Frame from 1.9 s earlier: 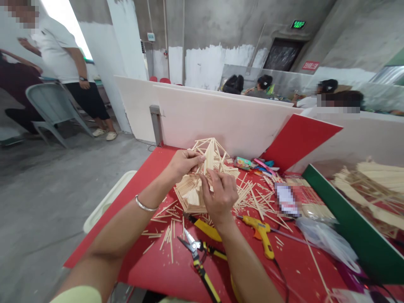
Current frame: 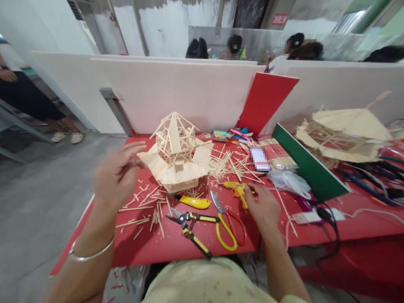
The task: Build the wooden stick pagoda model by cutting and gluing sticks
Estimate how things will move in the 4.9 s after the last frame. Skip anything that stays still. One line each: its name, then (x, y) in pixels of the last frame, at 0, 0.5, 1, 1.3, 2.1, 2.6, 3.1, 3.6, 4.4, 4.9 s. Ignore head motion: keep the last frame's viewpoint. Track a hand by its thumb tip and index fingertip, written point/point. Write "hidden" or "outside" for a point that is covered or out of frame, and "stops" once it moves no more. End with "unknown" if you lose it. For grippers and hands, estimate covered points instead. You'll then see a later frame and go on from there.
yellow hot glue gun: (239, 190) (249, 187) (245, 140) (204, 121) (178, 107) (153, 103) (148, 103) (155, 102) (162, 113) (160, 108)
left hand: (137, 165)/(146, 149) (168, 160)/(168, 158) (174, 157)/(175, 157) (173, 153)/(176, 157) (172, 154)/(176, 157) (171, 155)/(176, 161) (170, 154)/(176, 160) (170, 155)/(172, 167) stops
right hand: (247, 191)/(249, 186) (247, 197)/(250, 195) (238, 157)/(243, 147) (211, 134)/(215, 125) (195, 121)/(197, 96) (181, 112)/(173, 88) (177, 109)/(172, 92) (181, 108)/(178, 89) (188, 119)/(184, 98) (187, 118)/(179, 93)

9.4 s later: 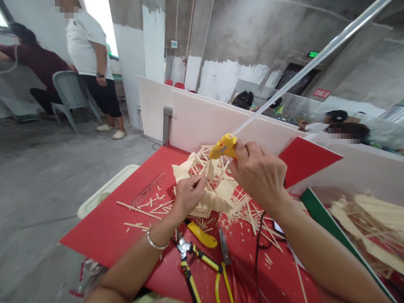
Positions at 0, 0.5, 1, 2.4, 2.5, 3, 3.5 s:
yellow hot glue gun: (225, 147) (225, 147) (236, 152) (248, 247) stops
short wooden stick: hidden hidden hidden (206, 238) (209, 238) (206, 233) (206, 223)
left hand: (204, 180)/(202, 192) (202, 183)/(206, 187) (197, 183)/(197, 193) (211, 238)/(214, 234) (215, 239)/(217, 237) (210, 239)/(215, 239) (205, 207)/(208, 204)
right hand: (238, 157)/(238, 141) (238, 157)/(238, 139) (243, 167)/(252, 151) (257, 260)/(258, 253) (260, 248)/(262, 244) (272, 240)/(274, 240) (204, 241)/(198, 243)

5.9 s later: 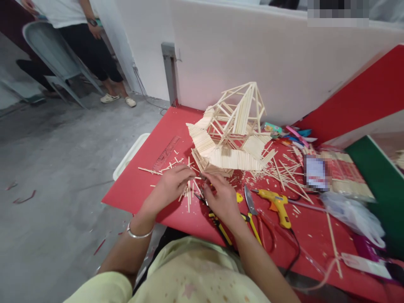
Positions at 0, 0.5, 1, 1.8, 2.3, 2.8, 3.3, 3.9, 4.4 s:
scissors with yellow and red handles: (253, 215) (253, 215) (259, 219) (259, 226) (260, 229) (246, 224) (241, 222) (240, 222) (272, 235)
short wooden stick: (198, 178) (219, 185) (222, 192) (229, 192) (233, 199) (224, 203) (221, 202) (221, 201) (221, 193)
left hand: (188, 177)/(197, 179) (216, 186)/(217, 188) (224, 189)/(219, 190) (232, 196)/(230, 193) (234, 202)/(233, 202) (223, 200)/(228, 204) (221, 199)/(223, 204) (219, 199)/(221, 203) (220, 190)/(216, 190)
right hand: (206, 185)/(202, 173) (231, 194)/(225, 184) (259, 231)/(261, 213) (268, 245)/(268, 225) (249, 236)/(252, 217) (236, 231)/(239, 209) (231, 230)/(233, 210) (236, 230)/(238, 211) (260, 239)/(266, 225)

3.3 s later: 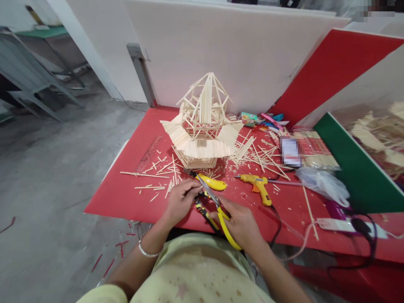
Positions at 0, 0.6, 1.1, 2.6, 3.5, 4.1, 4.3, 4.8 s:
scissors with yellow and red handles: (218, 205) (220, 206) (249, 211) (219, 210) (248, 212) (240, 223) stops
short wooden stick: (201, 190) (201, 189) (198, 181) (199, 193) (197, 189) (199, 141) (194, 130) (192, 111)
left hand: (200, 187)/(203, 191) (199, 188)/(201, 192) (197, 178)/(194, 180) (201, 196)/(205, 199) (198, 191)/(198, 192) (200, 140)/(195, 147) (197, 125)/(191, 136) (189, 102)/(190, 108)
right hand: (213, 215)/(215, 196) (219, 214)/(221, 197) (240, 218)/(246, 205) (213, 218)/(216, 202) (246, 222)/(253, 212) (214, 166)/(213, 154) (201, 146)/(196, 135) (200, 126)/(193, 116)

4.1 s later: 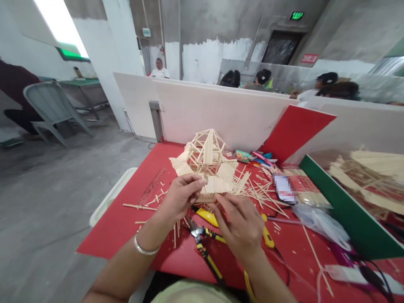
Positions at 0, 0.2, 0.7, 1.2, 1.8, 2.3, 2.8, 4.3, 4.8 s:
short wooden stick: (205, 181) (201, 172) (199, 156) (201, 154) (202, 154) (202, 154) (202, 153) hidden hidden
thin wooden stick: hidden hidden hidden hidden hidden hidden hidden (174, 201) (168, 206)
left hand: (206, 181)/(201, 186) (204, 169)/(198, 177) (197, 150)/(196, 153) (204, 149)/(201, 150) (204, 150)/(195, 155) (203, 152)/(199, 161) (201, 151)/(195, 164) (165, 215)/(164, 217) (167, 213)/(166, 215)
right hand: (217, 203)/(216, 194) (205, 185)/(203, 177) (204, 167)/(200, 160) (203, 166)/(201, 159) (204, 163)/(204, 156) (203, 164)/(203, 158) (204, 165)/(203, 159) (178, 217)/(180, 216) (178, 219)/(179, 216)

